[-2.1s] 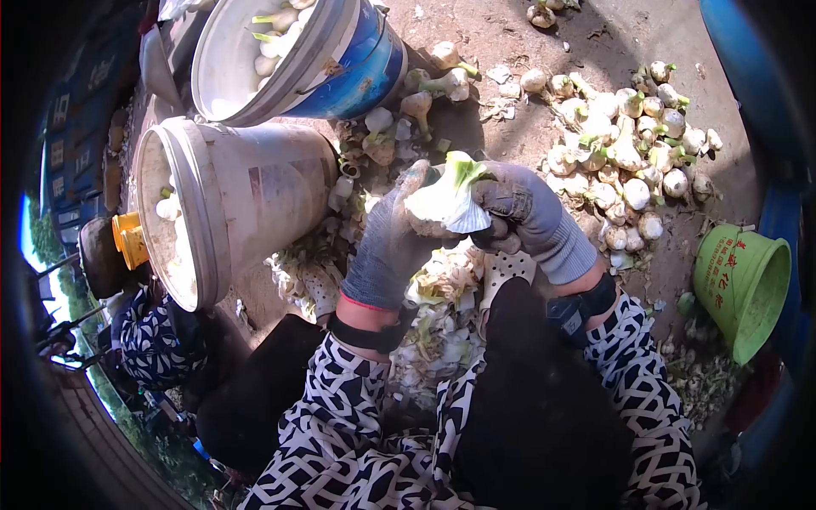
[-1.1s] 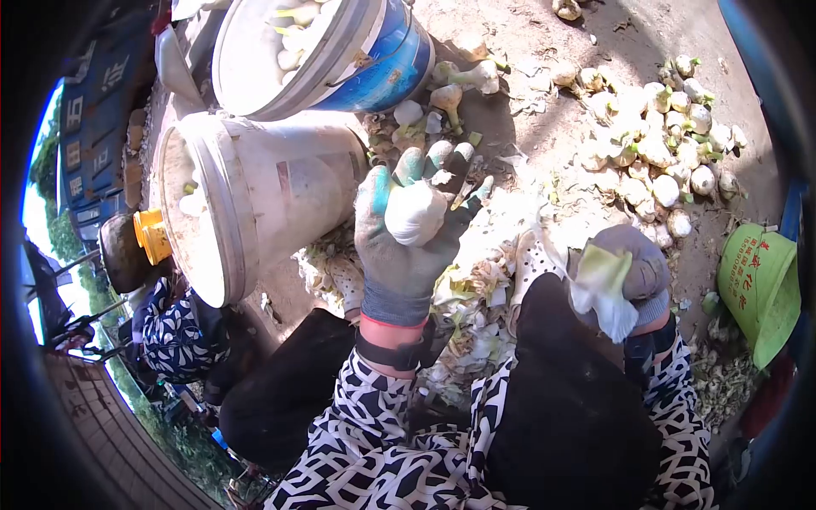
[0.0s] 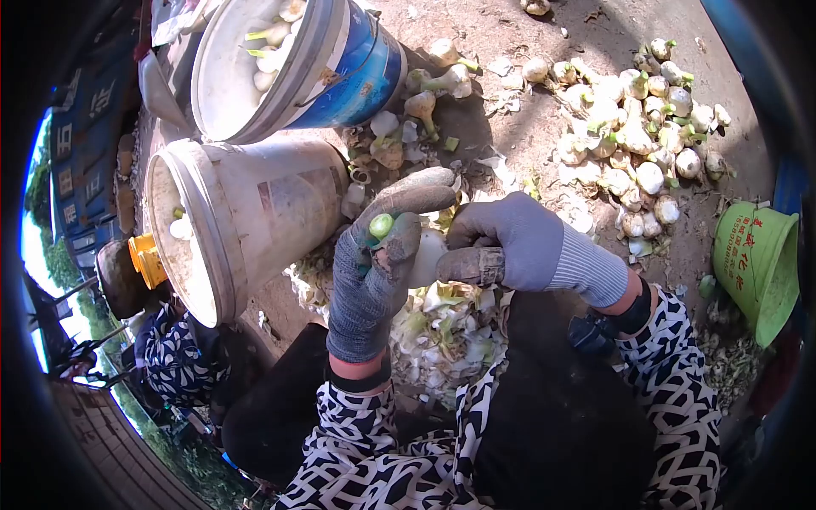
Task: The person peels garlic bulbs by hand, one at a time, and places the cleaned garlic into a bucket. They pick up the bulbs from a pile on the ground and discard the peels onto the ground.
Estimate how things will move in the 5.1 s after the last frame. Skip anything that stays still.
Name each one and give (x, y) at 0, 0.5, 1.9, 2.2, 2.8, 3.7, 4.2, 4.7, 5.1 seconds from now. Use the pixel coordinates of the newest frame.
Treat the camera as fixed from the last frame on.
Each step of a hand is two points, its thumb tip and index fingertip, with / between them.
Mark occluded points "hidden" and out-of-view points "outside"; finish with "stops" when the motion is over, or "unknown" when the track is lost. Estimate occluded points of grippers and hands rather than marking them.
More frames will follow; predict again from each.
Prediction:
garlic bulb: (423, 255) (357, 241) hidden hidden hidden hidden hidden hidden hidden
garlic bulb: (420, 106) (420, 106) (427, 189) (416, 195) (411, 227) (388, 222) (411, 194) (347, 222) (260, 228)
garlic bulb: (454, 83) (454, 83) (454, 83) (454, 83) (454, 83) (454, 83) (454, 83) (454, 83) (420, 104)
left hand: (413, 229)/(425, 185) (308, 198)/(370, 150) (444, 203)/(396, 161) (431, 207)/(396, 164) (420, 218)/(423, 197) (351, 195)/(378, 163) (369, 195)/(395, 170) (286, 229)/(311, 193) (212, 248)/(154, 231)
right hand: (450, 256)/(465, 250) (473, 282)/(456, 251) (435, 179)/(434, 174) (436, 179)/(449, 182) (440, 215)/(435, 232) (423, 233)/(412, 209) (430, 223)/(443, 197) (492, 168)/(489, 162) (424, 112)/(416, 84)

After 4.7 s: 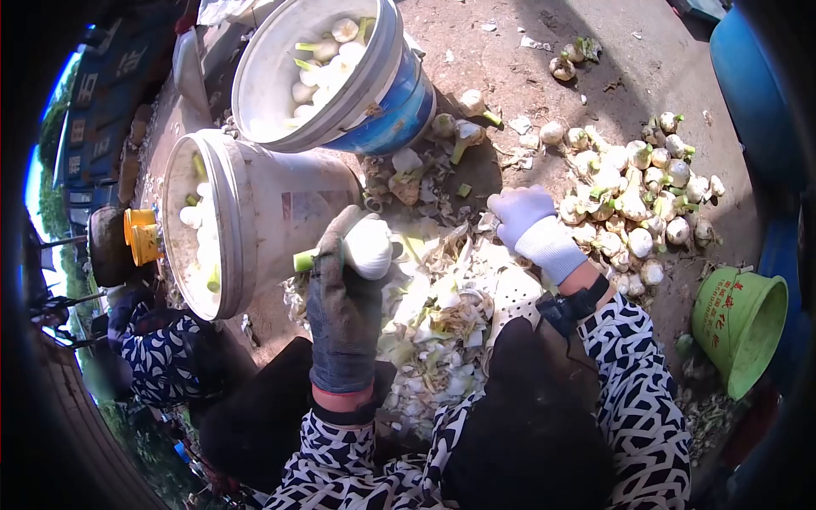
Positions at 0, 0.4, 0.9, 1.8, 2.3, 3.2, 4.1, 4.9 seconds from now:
garlic bulb: (366, 247) (285, 236) (191, 222) stops
garlic bulb: (468, 134) (445, 149) (451, 240) (445, 257) (391, 254) (414, 259) (425, 263) (330, 189)
left hand: (321, 243)/(346, 215) (253, 245)/(191, 213) (469, 257)/(431, 201) (419, 229)/(435, 221) (356, 219)/(395, 194) (392, 258)/(402, 231) (403, 253)/(415, 225) (268, 193)/(345, 158)
right hand: (501, 220)/(499, 213) (448, 157)/(445, 129) (456, 226)/(469, 223) (475, 245)/(462, 258) (475, 318)/(483, 286) (454, 248)/(459, 247) (452, 298)/(463, 273) (479, 238)/(477, 230)

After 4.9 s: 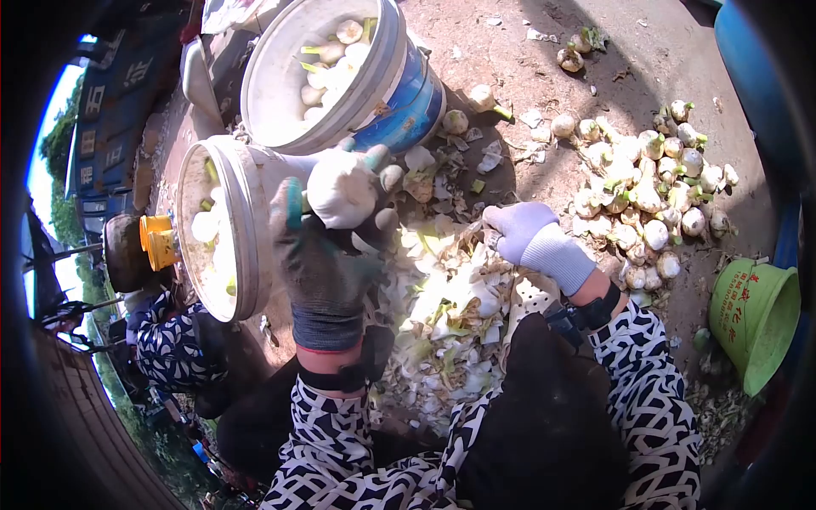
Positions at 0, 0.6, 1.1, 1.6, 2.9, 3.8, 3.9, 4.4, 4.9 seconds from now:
garlic bulb: (342, 189) (308, 95) stops
garlic bulb: (420, 182) (436, 207) (458, 224) (465, 256) (403, 287) (412, 261) (404, 262) (195, 255) (205, 217)
garlic bulb: (420, 158) (420, 158) (420, 158) (420, 158) (420, 158) (420, 158) (420, 158) (414, 188) (409, 218)
left hand: (278, 195)/(353, 158) (437, 231)/(413, 197) (476, 253)/(435, 210) (472, 265)/(474, 233) (350, 260)/(411, 202) (419, 247)/(411, 222) (387, 243)/(404, 219) (159, 272)/(135, 250) (397, 227)/(378, 195)
right hand: (493, 233)/(491, 225) (455, 208)/(438, 180) (462, 212)/(485, 220) (508, 242)/(493, 259) (504, 246)/(513, 262) (488, 226)/(491, 213) (503, 275)/(499, 250) (408, 170)/(401, 168) (453, 166)/(424, 177)

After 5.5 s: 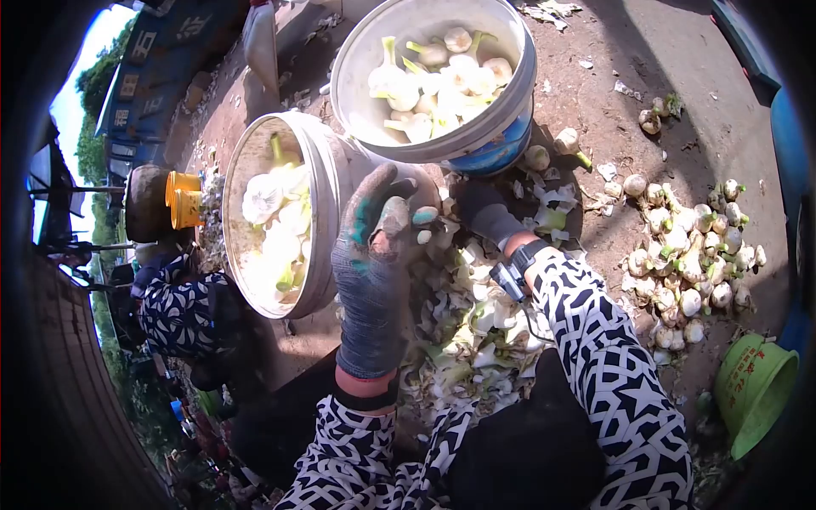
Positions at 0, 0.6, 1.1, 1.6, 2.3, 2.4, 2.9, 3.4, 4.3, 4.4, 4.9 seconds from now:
garlic bulb: (507, 242) (544, 278) (566, 298) (585, 318) (564, 314) (543, 301) (542, 262) (565, 262) (545, 264) (535, 269) hidden
left hand: (397, 216)/(380, 173) (549, 295)/(527, 245) (524, 249)/(530, 238) (550, 278)/(570, 280) (547, 271)/(564, 276) (492, 254)/(522, 248) (494, 236)/(514, 217) (541, 264)/(538, 237) (514, 270)/(526, 254) (500, 276)/(511, 259) (520, 263)/(517, 196)
right hand: (456, 206)/(456, 193) (549, 264)/(551, 258) (592, 309)/(572, 312) (630, 319)/(603, 309) (598, 318)/(600, 337) (601, 366)/(603, 373) (548, 280)/(546, 288) (551, 279)/(574, 265) (576, 285)/(571, 270) (578, 286)/(575, 275) (583, 173)/(584, 168)

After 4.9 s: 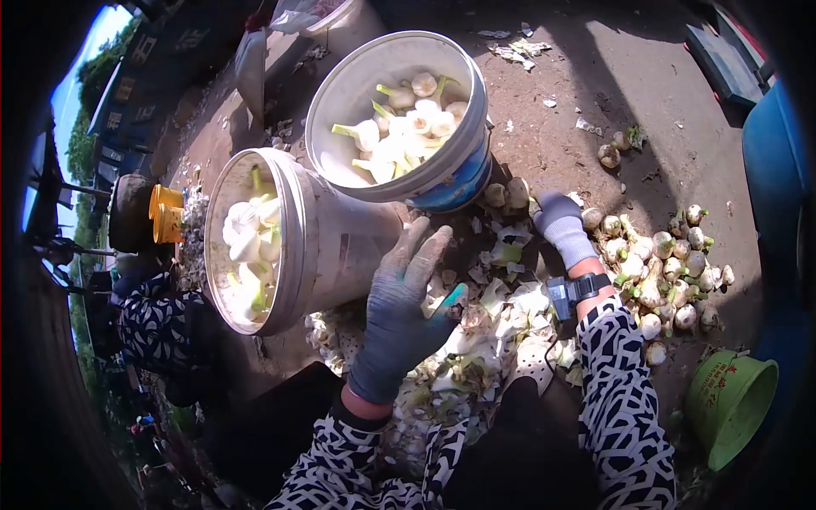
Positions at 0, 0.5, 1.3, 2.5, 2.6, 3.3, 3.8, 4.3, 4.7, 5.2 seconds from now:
garlic bulb: (518, 194) (540, 307) (525, 348) (460, 292) (460, 293) hidden hidden hidden hidden hidden
garlic bulb: (495, 195) (495, 195) (495, 195) (495, 195) (495, 195) (487, 264) (502, 304) (508, 302) (494, 313) (500, 329)
left hand: (456, 292)/(449, 234) (539, 324)/(527, 263) (509, 323)/(508, 298) (423, 272)/(448, 256) (421, 271)/(446, 255) (494, 298)/(477, 247) (526, 333)/(512, 292) (515, 299)/(521, 278) (496, 311)/(502, 284) (506, 332)/(511, 304)
right hand: (537, 208)/(539, 204) (540, 291)/(547, 280) (527, 338)/(501, 321) (585, 317)/(558, 308) (508, 322)/(498, 310) (503, 253)/(501, 243) (525, 312)/(527, 309) (537, 324)/(524, 327) (503, 351)/(496, 341) (505, 361)/(493, 357)

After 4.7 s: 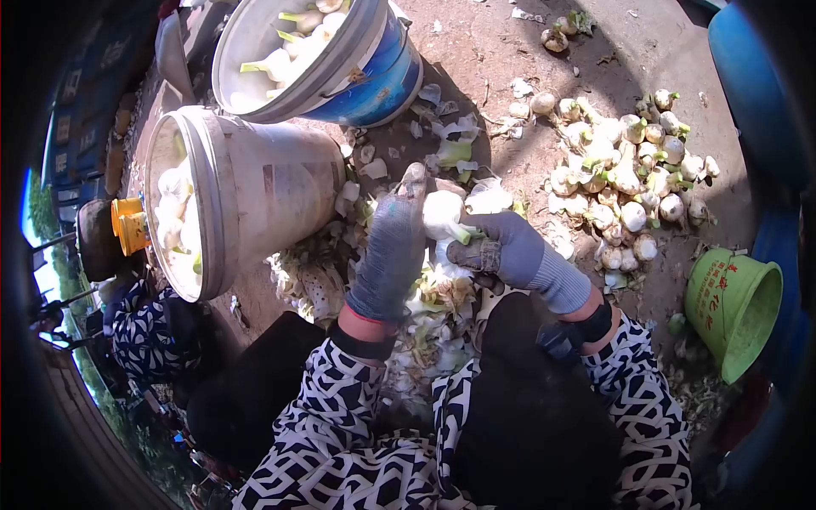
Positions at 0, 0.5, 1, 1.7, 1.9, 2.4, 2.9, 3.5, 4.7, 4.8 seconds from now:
garlic bulb: (441, 213) (454, 227) (418, 211) (397, 184) (386, 185) (285, 9) (303, 15) stops
garlic bulb: hidden hidden hidden hidden hidden hidden (531, 204) (496, 219) (403, 188) (421, 201)
left hand: (435, 204)/(433, 169) (446, 224)/(449, 191) (369, 199)/(402, 176) (367, 175)/(386, 154) (359, 180)/(374, 164) (387, 134)/(420, 118) (531, 232)/(523, 178) (484, 207)/(482, 171) (385, 179)/(389, 150) (380, 193)/(405, 159)
right hand: (452, 250)/(445, 242) (455, 262)/(444, 262) (517, 218)/(521, 157) (497, 256)/(487, 245) (544, 268)/(525, 257) (572, 202)/(573, 179) (545, 196)/(542, 200) (529, 247)/(496, 242) (434, 264)/(458, 226) (435, 237)/(453, 218)

